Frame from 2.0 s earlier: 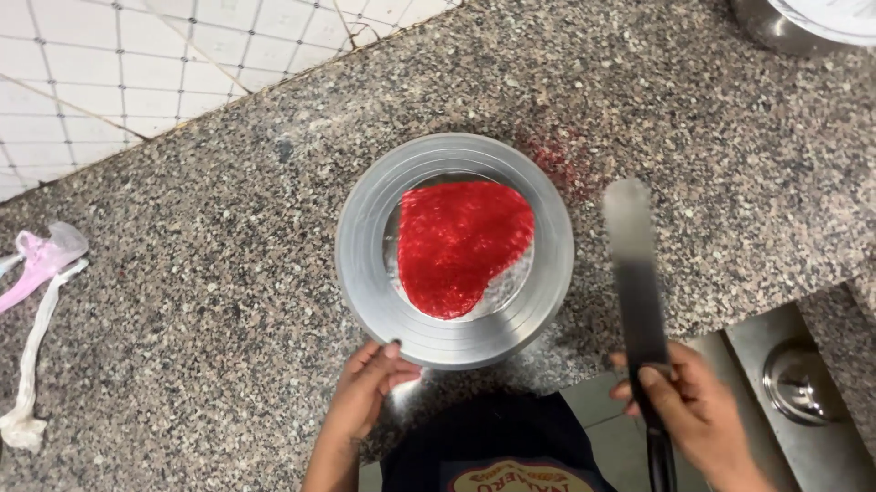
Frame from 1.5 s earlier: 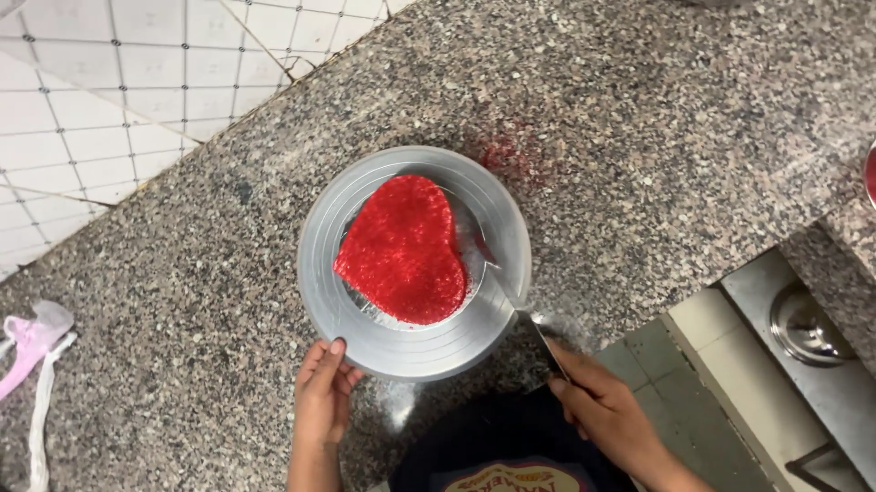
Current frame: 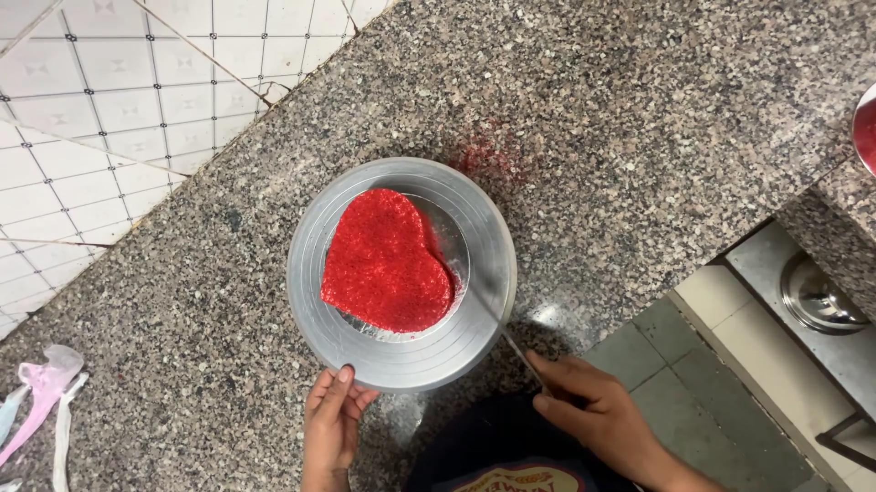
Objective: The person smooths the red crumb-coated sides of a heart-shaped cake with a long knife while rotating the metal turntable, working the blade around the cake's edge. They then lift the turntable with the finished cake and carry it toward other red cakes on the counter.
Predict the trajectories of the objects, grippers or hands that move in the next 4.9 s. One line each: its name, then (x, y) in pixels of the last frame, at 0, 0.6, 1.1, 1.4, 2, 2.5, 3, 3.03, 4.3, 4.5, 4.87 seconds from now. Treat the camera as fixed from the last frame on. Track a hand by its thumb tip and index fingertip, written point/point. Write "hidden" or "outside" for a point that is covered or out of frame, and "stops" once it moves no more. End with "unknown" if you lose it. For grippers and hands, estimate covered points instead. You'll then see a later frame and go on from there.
long metal palette knife: (528, 365) (530, 362) (527, 366) (525, 372) (569, 351) (617, 318) (607, 295) (606, 295) (595, 346) (575, 356) (562, 357)
red heart-shaped cake: (385, 264) (383, 264) (383, 265) (384, 266) (390, 265) (400, 267) (404, 271) (404, 271) (396, 268) stops
left hand: (341, 371)/(355, 366) (336, 367)/(348, 362) (334, 367)/(348, 360) (334, 367)/(347, 362) (312, 362)/(324, 358) (341, 373)/(347, 367) (335, 377)/(344, 369) (335, 377)/(344, 369) (331, 371)/(344, 364) (318, 366)/(328, 358) (323, 366)/(331, 359)
right hand: (539, 406)/(525, 357) (537, 392)/(522, 352) (535, 397)/(522, 350) (537, 404)/(521, 354) (587, 369)/(570, 334) (599, 328)/(588, 306) (584, 308)/(574, 291) (584, 311)/(573, 293) (603, 359)/(587, 332) (578, 356)/(562, 323) (561, 352)/(541, 313)

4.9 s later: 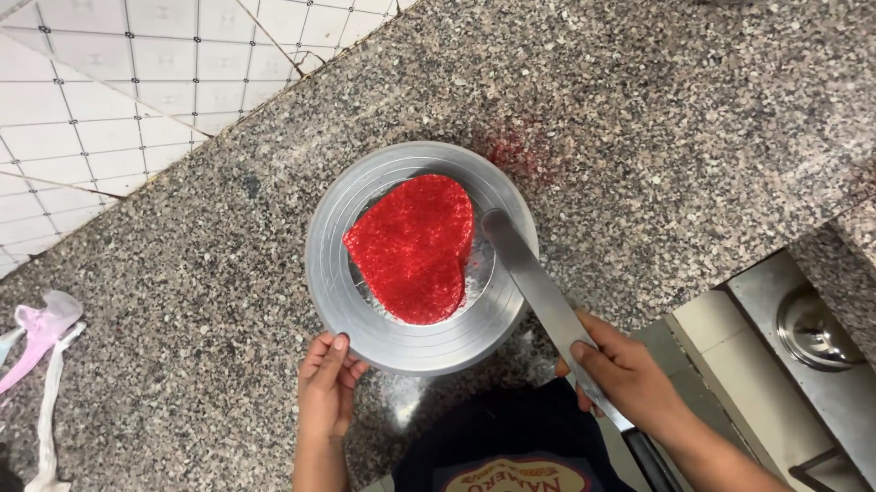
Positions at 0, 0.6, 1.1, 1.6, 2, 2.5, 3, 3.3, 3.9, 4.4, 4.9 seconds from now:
long metal palette knife: (578, 353) (575, 369) (604, 396) (607, 356) (562, 355) (565, 356) (563, 354) (560, 351) (555, 341) (551, 336) (601, 303)
left hand: (336, 341)/(344, 335) (337, 341)/(348, 335) (337, 340)/(346, 337) (340, 345)/(355, 342) (331, 341)/(343, 339) (343, 348)/(356, 343) (353, 356)/(369, 352) (356, 357)/(373, 351) (359, 359)/(376, 353) (364, 362)/(383, 360) (349, 356)/(365, 352)
right hand: (578, 346)/(559, 308) (581, 371)/(555, 339) (636, 424)/(611, 385) (611, 372)/(599, 325) (559, 362)/(545, 320) (561, 365)/(547, 323) (557, 365)/(542, 319) (554, 360)/(541, 315) (545, 346)/(535, 303) (537, 336)/(526, 293) (589, 319)/(590, 273)

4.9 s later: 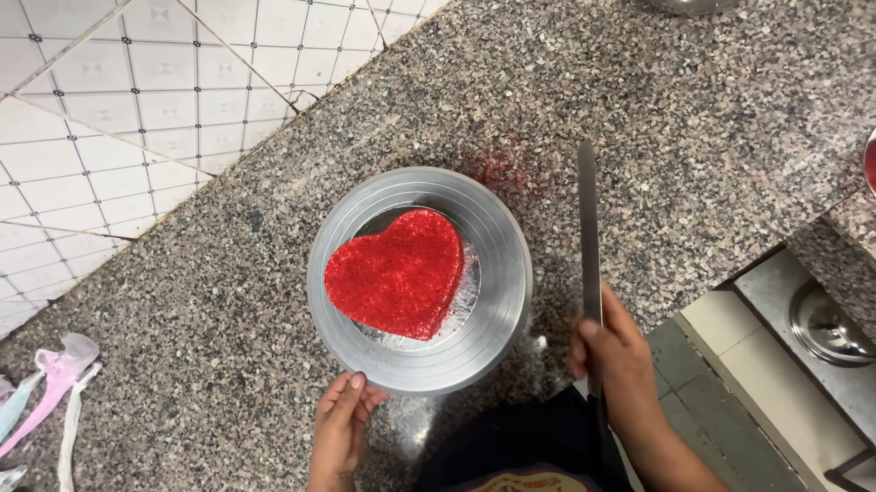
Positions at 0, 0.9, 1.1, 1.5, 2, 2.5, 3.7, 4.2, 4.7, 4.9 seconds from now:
long metal palette knife: (593, 312) (536, 344) (534, 342) (536, 340) (528, 341) (522, 344) (512, 350) (515, 348) (515, 356) (515, 356)
left hand: (353, 379)/(369, 374) (352, 377)/(365, 373) (352, 377)/(365, 372) (359, 381)/(373, 376) (364, 385)/(381, 380) (368, 388)/(384, 382) (373, 389)/(391, 384) stops
right hand: (582, 329)/(581, 283) (528, 357)/(519, 318) (525, 356)/(517, 318) (526, 354)/(519, 315) (519, 357)/(512, 317) (513, 356)/(506, 318) (510, 365)/(503, 325) (509, 365)/(502, 325) (510, 373)/(503, 332) (511, 373)/(504, 331)

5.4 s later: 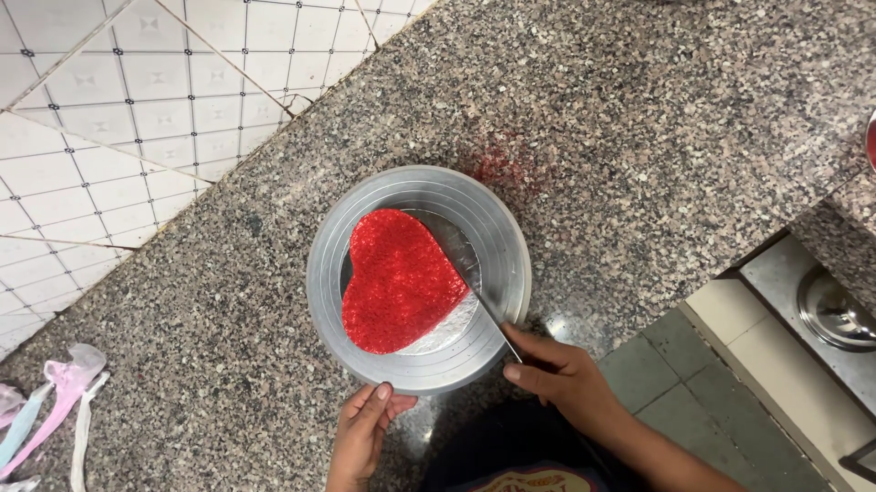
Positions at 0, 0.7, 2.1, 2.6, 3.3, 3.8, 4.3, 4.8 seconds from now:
long metal palette knife: (516, 354) (531, 328) (515, 341) (514, 348) (517, 354) (537, 353) (546, 364) (555, 365)
left hand: (381, 387)/(401, 382) (383, 390)/(402, 386) (374, 387)/(396, 386) (381, 390)/(404, 390) (379, 390)/(402, 389) (372, 389)/(389, 384) (362, 383)/(378, 377) (360, 381)/(376, 371)
right hand: (511, 370)/(505, 327) (523, 344)/(520, 303) (511, 363)/(505, 318) (510, 369)/(504, 321) (515, 370)/(509, 323) (529, 377)/(523, 326) (548, 389)/(540, 339) (555, 400)/(547, 346)

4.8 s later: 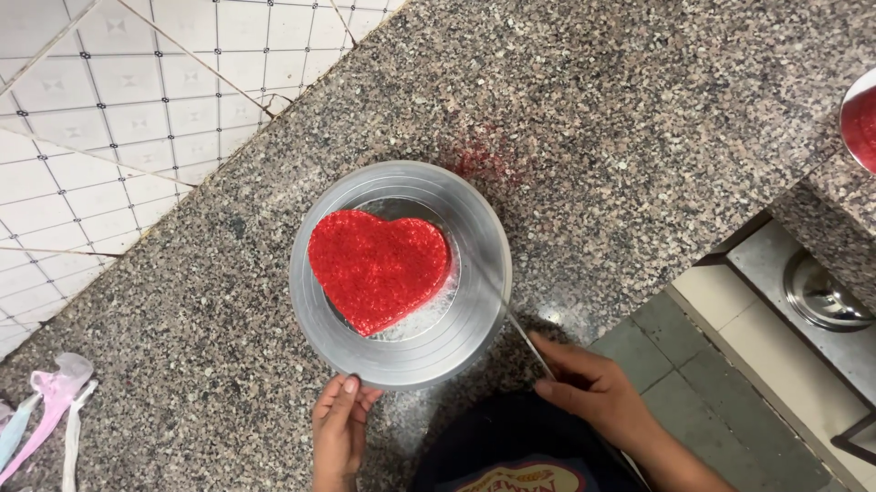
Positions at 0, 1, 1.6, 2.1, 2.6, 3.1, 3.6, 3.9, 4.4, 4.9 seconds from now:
long metal palette knife: (539, 358) (533, 357) (520, 345) (517, 346) (485, 365) (435, 379) (434, 370) (442, 366) (445, 364) (457, 352)
red heart-shaped cake: (376, 268) (374, 270) (377, 273) (377, 272) (393, 271) (400, 280) (394, 280) (395, 276) stops
left hand: (347, 381)/(363, 371) (351, 386)/(365, 381) (363, 390)/(378, 381) (358, 390)/(373, 381) (352, 383)/(366, 375) (352, 387)/(369, 375) (353, 390)/(372, 379) (352, 386)/(368, 376) stops
right hand: (540, 393)/(532, 340) (530, 383)/(519, 335) (517, 367)/(510, 318) (513, 368)/(506, 320) (500, 404)/(480, 354) (453, 404)/(425, 365) (452, 403)/(422, 360) (457, 401)/(430, 356) (460, 397)/(436, 350) (468, 385)/(446, 338)

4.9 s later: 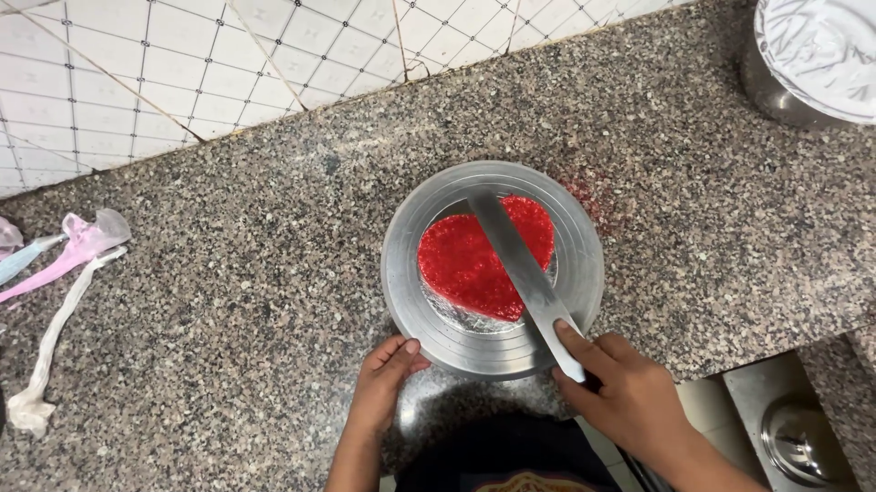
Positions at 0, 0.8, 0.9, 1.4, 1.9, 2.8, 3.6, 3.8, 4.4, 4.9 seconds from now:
long metal palette knife: (564, 342) (584, 341) (590, 333) (577, 346) (570, 353) (560, 363) (565, 359) (565, 358) (562, 363) (561, 366)
right hand: (560, 377)/(561, 325) (578, 372)/(588, 319) (580, 371)/(592, 319) (575, 383)/(581, 331) (565, 392)/(570, 342) (560, 402)/(561, 352) (563, 398)/(566, 346) (563, 398)/(567, 346) (560, 402)/(562, 351) (558, 406)/(557, 353)

